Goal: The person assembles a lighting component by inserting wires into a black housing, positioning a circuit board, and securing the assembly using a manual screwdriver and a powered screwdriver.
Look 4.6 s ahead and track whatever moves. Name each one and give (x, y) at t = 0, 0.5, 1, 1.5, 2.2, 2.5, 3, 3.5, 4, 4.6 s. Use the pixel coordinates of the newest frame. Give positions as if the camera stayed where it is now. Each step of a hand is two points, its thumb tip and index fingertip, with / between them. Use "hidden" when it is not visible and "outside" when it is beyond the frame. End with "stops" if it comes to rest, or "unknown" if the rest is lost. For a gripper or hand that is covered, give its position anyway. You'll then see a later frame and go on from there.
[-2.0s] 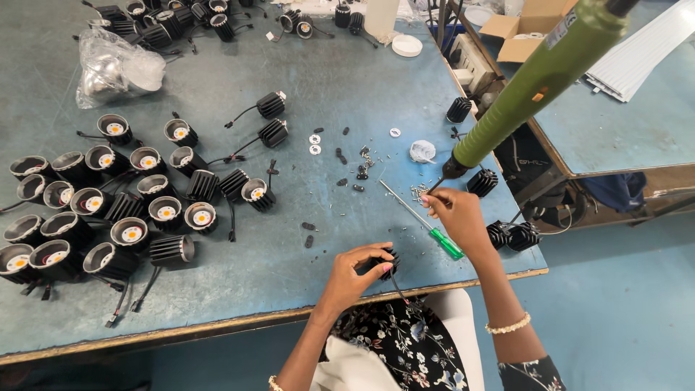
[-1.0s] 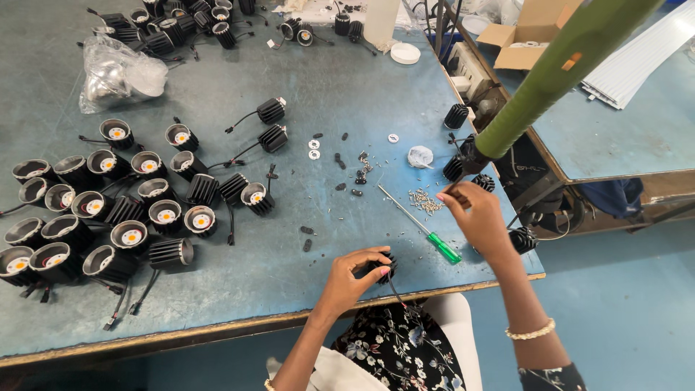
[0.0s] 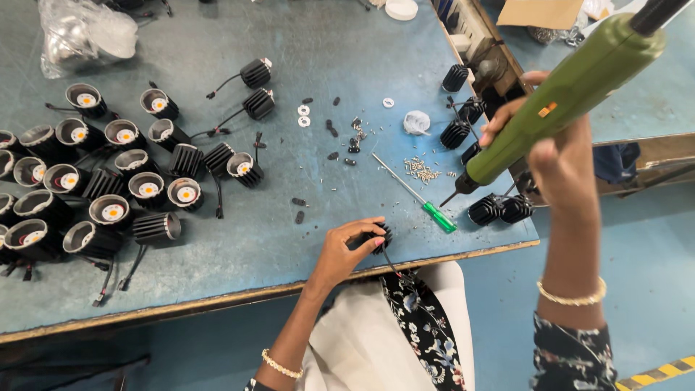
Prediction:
olive green powered screwdriver: (554, 103) (535, 137) (502, 144) (483, 153) (490, 146) (491, 141) (486, 144) (488, 145) (491, 144) (487, 149)
left hand: (380, 242)/(381, 232) (380, 240)/(381, 231) (381, 240)/(382, 231) (381, 240)/(381, 230) (380, 242)/(382, 231) (390, 259)/(394, 253) (379, 260)/(384, 256) (385, 241)/(388, 230) (382, 240)/(386, 233) (380, 238)/(385, 232)
right hand: (549, 153)/(535, 87) (546, 154)/(499, 135) (498, 166)/(464, 147) (475, 176)/(450, 153) (490, 164)/(458, 147) (491, 158)/(459, 145) (486, 159)/(455, 146) (486, 159)/(458, 145) (493, 159)/(461, 147) (483, 164)/(457, 151)

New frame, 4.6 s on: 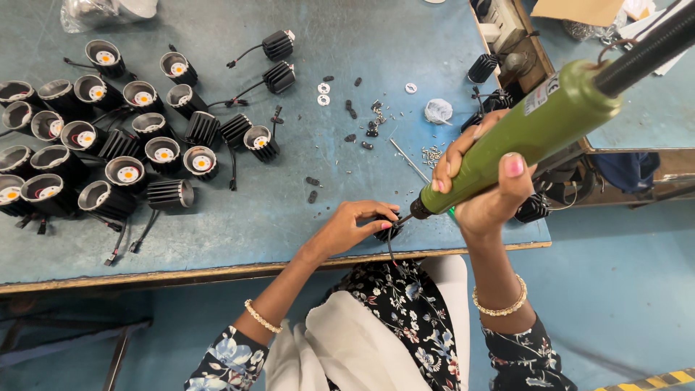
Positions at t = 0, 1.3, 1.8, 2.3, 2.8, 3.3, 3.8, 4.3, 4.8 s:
left hand: (387, 225)/(394, 219) (393, 237)/(397, 220) (391, 236)/(395, 219) (393, 239)/(396, 217) (392, 237)/(397, 221) (393, 236)/(395, 215) (400, 240)/(401, 234) (388, 238)/(392, 237) (394, 238)/(390, 225)
right hand: (512, 154)/(482, 139) (523, 163)/(490, 146) (522, 147)/(486, 130) (526, 146)/(486, 136) (527, 152)/(489, 139) (534, 150)/(492, 136) (534, 146)/(492, 134) (536, 147)/(492, 138) (532, 152)/(492, 140)

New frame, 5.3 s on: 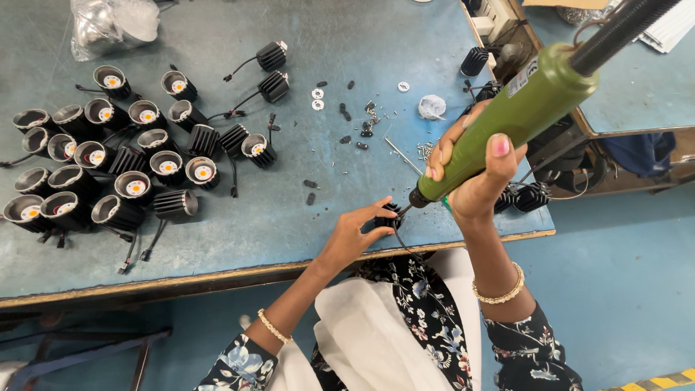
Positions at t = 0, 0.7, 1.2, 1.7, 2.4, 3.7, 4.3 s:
olive green powered screwdriver: (506, 122) (500, 125) (543, 103) (548, 94) (521, 99) stops
manual screwdriver with green handle: (417, 172) (417, 172) (417, 172) (417, 172) (434, 182) (473, 197) (457, 188)
left hand: (392, 233)/(390, 204) (391, 231)/(391, 207) (395, 233)/(392, 204) (397, 237)/(382, 192) (388, 222)/(388, 213) stops
right hand: (502, 136)/(469, 128) (499, 139)/(466, 126) (552, 122)/(495, 115) (553, 115)/(506, 100) (450, 208)/(457, 198) (524, 186)/(532, 183) (478, 166)/(494, 167)

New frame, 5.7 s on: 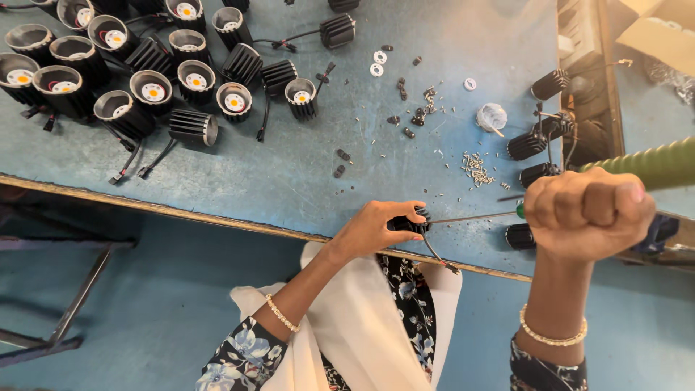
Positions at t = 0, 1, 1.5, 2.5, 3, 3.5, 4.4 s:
manual screwdriver with green handle: (508, 213) (502, 217) (507, 201) (503, 210) (505, 215) (496, 223) (502, 253)
left hand: (419, 239)/(423, 209) (417, 240)/(423, 209) (419, 241)/(426, 208) (418, 240)/(417, 221) (415, 239)/(412, 222) (413, 239)/(413, 223) (409, 246)/(415, 213)
right hand: (649, 179)/(609, 210) (608, 204)/(557, 208) (617, 176)/(565, 189) (621, 149)/(590, 208) (642, 191)/(578, 220) (614, 193)/(578, 232) (523, 283)/(535, 305)

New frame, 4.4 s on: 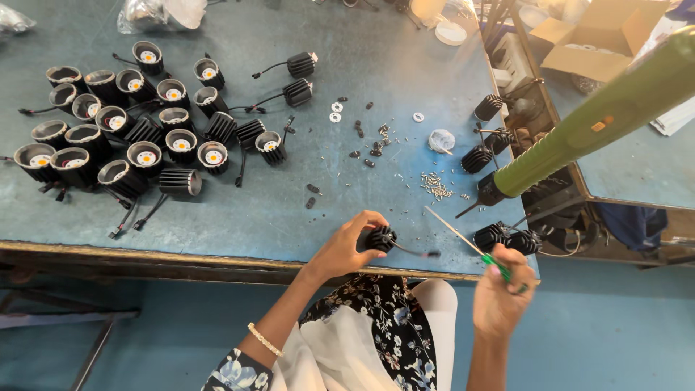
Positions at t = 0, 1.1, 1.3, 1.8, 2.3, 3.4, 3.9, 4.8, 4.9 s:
black finned lamp housing with wire: (378, 239) (381, 251) (385, 253) (387, 265) (389, 276) (390, 285) (390, 285) (373, 256) (371, 253)
manual screwdriver with green handle: (476, 249) (414, 207) stops
left hand: (384, 255)/(383, 223) (387, 264)/(388, 239) (389, 263)/(388, 237) (390, 254)/(389, 232) (389, 251)/(386, 231) (389, 254)/(388, 234) (388, 256)/(388, 237) (383, 253)/(384, 231) (385, 254)/(383, 231)
right hand: (493, 270)/(510, 290) (404, 248)/(401, 240) (404, 248)/(399, 238) (400, 247)/(399, 239) (398, 249)/(398, 243) (401, 254)/(401, 253) (401, 256)/(401, 253) (421, 283)/(410, 286) (397, 291)/(386, 292)

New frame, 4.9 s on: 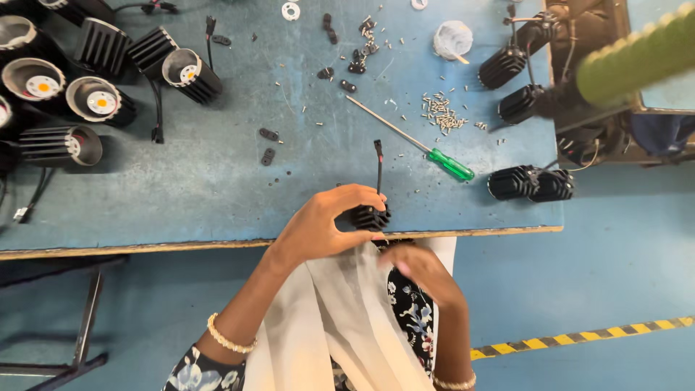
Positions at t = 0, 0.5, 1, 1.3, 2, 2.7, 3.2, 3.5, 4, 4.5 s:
black finned lamp housing with wire: (369, 215) (362, 226) (369, 229) (373, 228) (373, 228) stops
left hand: (379, 237)/(378, 205) (378, 257)/(378, 222) (381, 262)/(382, 230) (384, 262)/(386, 228) (387, 261)/(388, 226) (390, 261)/(391, 227) (363, 232)/(371, 206) (341, 101)/(342, 94) (379, 49)/(379, 43) (383, 38)/(378, 37)
right hand: (399, 261)/(387, 260) (381, 214)/(387, 208) (359, 233)/(361, 228) (398, 223)/(403, 222) (391, 231)/(400, 233) (394, 233)/(400, 233) (393, 231)/(400, 233) (392, 230)/(401, 221) (394, 229)/(400, 229) (392, 234)/(398, 228)

